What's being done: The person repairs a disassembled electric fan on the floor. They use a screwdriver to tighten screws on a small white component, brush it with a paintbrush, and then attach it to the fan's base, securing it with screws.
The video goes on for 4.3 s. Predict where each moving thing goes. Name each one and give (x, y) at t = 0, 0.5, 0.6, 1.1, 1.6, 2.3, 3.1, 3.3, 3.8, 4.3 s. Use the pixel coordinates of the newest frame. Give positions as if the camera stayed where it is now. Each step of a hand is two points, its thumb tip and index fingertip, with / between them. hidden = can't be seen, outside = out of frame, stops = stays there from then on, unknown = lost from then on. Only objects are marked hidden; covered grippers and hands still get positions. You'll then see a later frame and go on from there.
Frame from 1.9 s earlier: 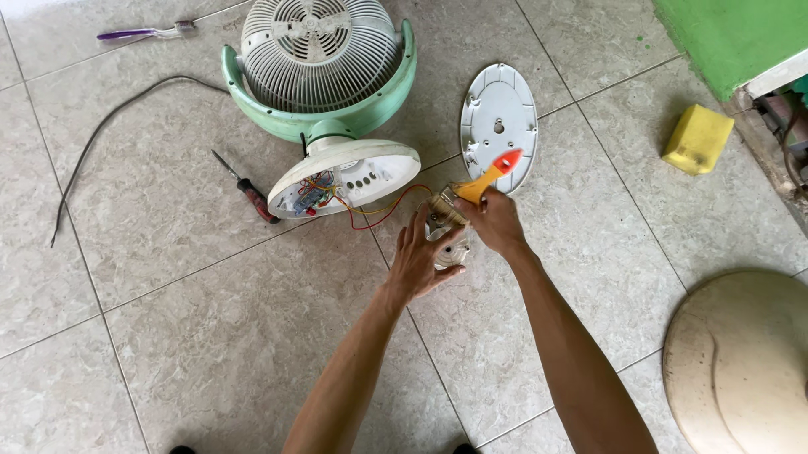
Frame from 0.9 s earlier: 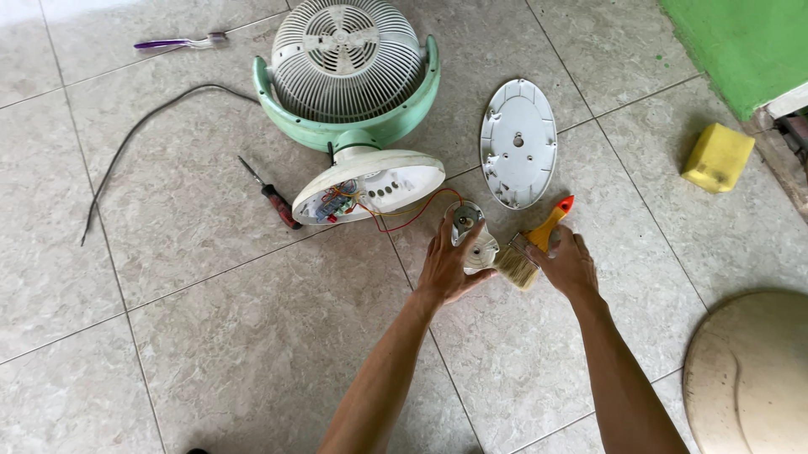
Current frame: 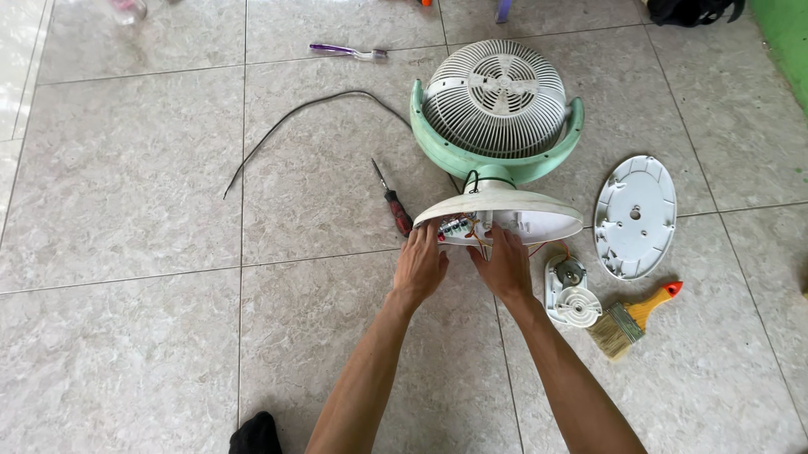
small blue circuit board with wires: (456, 228) (453, 231) (453, 231) (469, 237) (488, 240) (489, 230) (496, 223) stops
left hand: (444, 258)/(435, 217) (449, 244)/(441, 222) (449, 245)/(440, 221) (469, 248)/(461, 245) (466, 248)/(469, 241) (473, 242)/(472, 230) (471, 235)/(470, 224) (473, 238)/(472, 228) (479, 242)/(477, 221) (475, 231)/(461, 227)
right hand: (471, 249)/(487, 229) (462, 249)/(467, 246) (468, 247)/(469, 247) (487, 256)/(490, 247) (486, 256)/(493, 236) (498, 236)/(500, 219) (512, 241)/(513, 248) (510, 234)/(511, 236) (508, 228)/(512, 218) (505, 228)/(511, 217)

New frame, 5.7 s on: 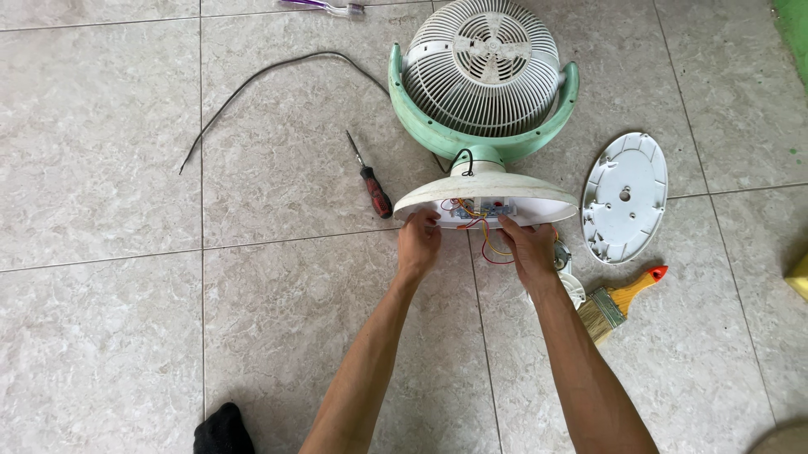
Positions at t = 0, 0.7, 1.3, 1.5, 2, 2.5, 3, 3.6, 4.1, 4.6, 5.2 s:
white motor and gear assembly: (566, 274) (566, 274) (560, 275) (566, 274) (568, 277) (579, 282) (545, 284) (521, 270) (517, 256) (512, 257) (487, 264)
left hand: (437, 226)/(436, 216) (490, 275)/(489, 270) (548, 278)/(542, 251) (554, 273)/(548, 250) (550, 265)/(561, 249) (558, 264)/(586, 260) (526, 257)/(556, 257) (496, 256)/(491, 230) (482, 260)/(489, 212) (473, 274)/(488, 221) (458, 257)/(469, 263)
right hand: (504, 219)/(512, 206) (568, 256)/(591, 236) (569, 281)/(571, 269) (574, 280)/(571, 271) (576, 282)/(569, 279) (615, 284)/(603, 273) (570, 282)/(578, 272) (550, 278)/(561, 263) (553, 267)/(559, 255) (544, 271)/(557, 250) (519, 274)/(519, 259)

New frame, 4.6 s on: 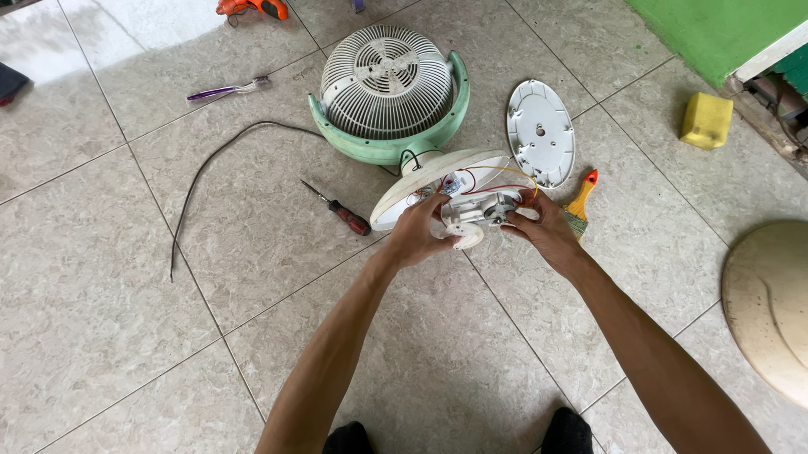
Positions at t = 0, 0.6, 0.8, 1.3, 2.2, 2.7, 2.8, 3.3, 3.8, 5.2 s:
white motor and gear assembly: (481, 216) (465, 231) (459, 232) (449, 230) (456, 225) (460, 225) (464, 227) (478, 228) (475, 222) (479, 231)
left hand: (458, 245)/(449, 199) (439, 240)/(450, 239) (438, 245)/(448, 240) (422, 241)/(436, 239) (431, 240)/(449, 236) (435, 238)/(446, 240) (439, 237)/(451, 239) (438, 235)/(463, 222) (446, 221)/(446, 210) (475, 258)/(464, 207)
right hand: (510, 215)/(510, 195) (493, 226)/(486, 216) (462, 256)/(454, 216) (497, 212)/(497, 208) (466, 250)/(466, 246) (475, 221)/(485, 202) (473, 222)/(481, 199) (487, 232)/(474, 208) (488, 232)/(482, 218) (484, 253)/(475, 211)

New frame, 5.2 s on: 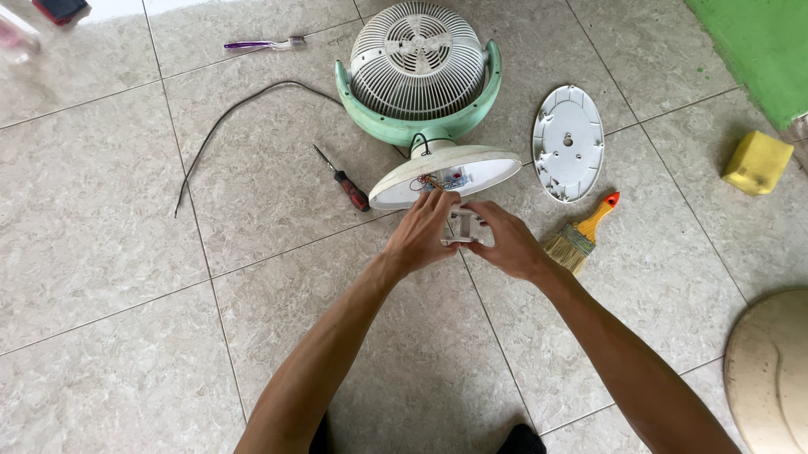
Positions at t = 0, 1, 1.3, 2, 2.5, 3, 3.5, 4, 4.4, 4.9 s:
white motor and gear assembly: (463, 226) (444, 210) (438, 208) (425, 217) (419, 206) (419, 203) stops
left hand: (456, 253)/(455, 199) (428, 232)/(414, 188) (391, 233)/(383, 243) (383, 222)/(394, 228) (402, 226)/(405, 216) (408, 218)/(404, 210) (409, 213)/(404, 202) (405, 217)/(401, 207) (406, 211)/(398, 205) (407, 210)/(392, 207)
right hand: (463, 249)/(465, 205) (461, 230)/(460, 189) (463, 224)/(462, 184) (450, 229)/(441, 191) (445, 218)/(434, 175) (442, 216)/(437, 172) (443, 208)/(451, 162) (447, 204)/(450, 196) stops

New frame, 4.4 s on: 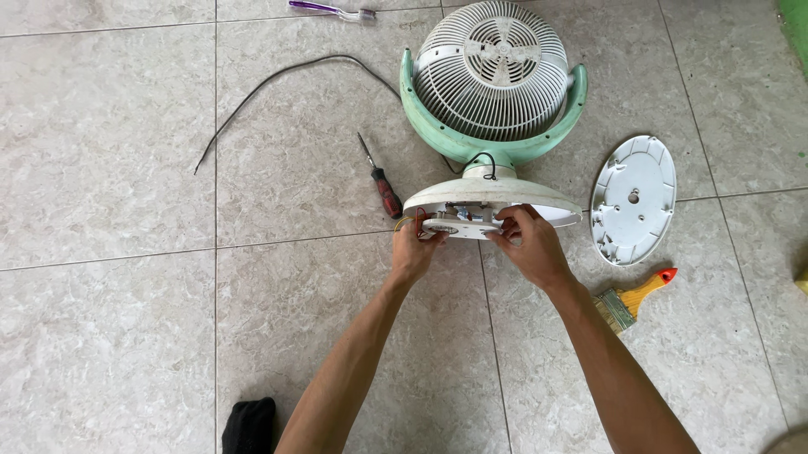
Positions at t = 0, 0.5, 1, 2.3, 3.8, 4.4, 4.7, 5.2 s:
white motor and gear assembly: (462, 223) (462, 223) (459, 221) (481, 229) (494, 106) (519, 43) (514, 49) (500, 70)
green and white electric fan: (492, 130) (492, 130) (492, 130) (497, 128) (508, 111) (519, 80) (513, 81) (501, 108)
left hand: (446, 233)/(439, 222) (447, 232)/(432, 223) (438, 232)/(416, 244) (466, 189)/(485, 167) (505, 35)/(475, 50) outside outside/(477, 1) (501, 8)/(481, 5)
right hand: (490, 235)/(498, 219) (493, 237)/(498, 225) (490, 234)/(497, 226) (497, 232)/(521, 191) (535, 72)/(552, 60) (566, 6)/(552, 34) (555, 12)/(546, 43) (547, 37)/(532, 65)

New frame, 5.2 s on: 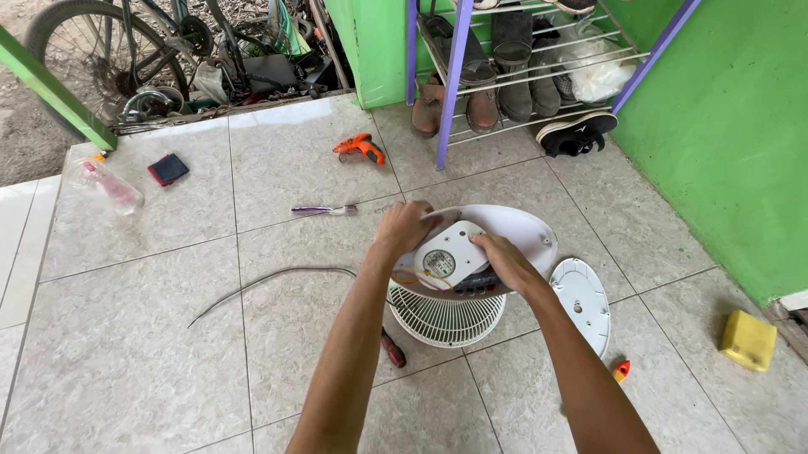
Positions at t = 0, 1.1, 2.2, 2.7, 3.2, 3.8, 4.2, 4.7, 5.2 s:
white motor and gear assembly: (452, 253) (452, 234) (455, 237) (456, 236) (458, 239) (456, 242) (457, 245) (456, 246) (450, 240)
small blue circuit board with wires: (477, 281) (471, 273) (466, 277) (471, 277) (475, 280) (475, 283) (475, 284) (468, 283) (460, 282)
left hand: (443, 219)/(430, 214) (436, 276)/(443, 212) (468, 266)/(463, 203) (469, 264)/(461, 203) (462, 258)/(451, 209) (456, 247)/(447, 211) (458, 250)/(456, 209) (460, 252)/(450, 215) (446, 272)/(460, 205)
right hand: (476, 235)/(472, 245) (462, 262)/(472, 204) (482, 286)/(485, 232) (487, 288)/(484, 247) (486, 285)/(488, 250) (482, 286)/(486, 256) (483, 286)/(487, 256) (481, 288)/(486, 254) (476, 294)/(482, 270)

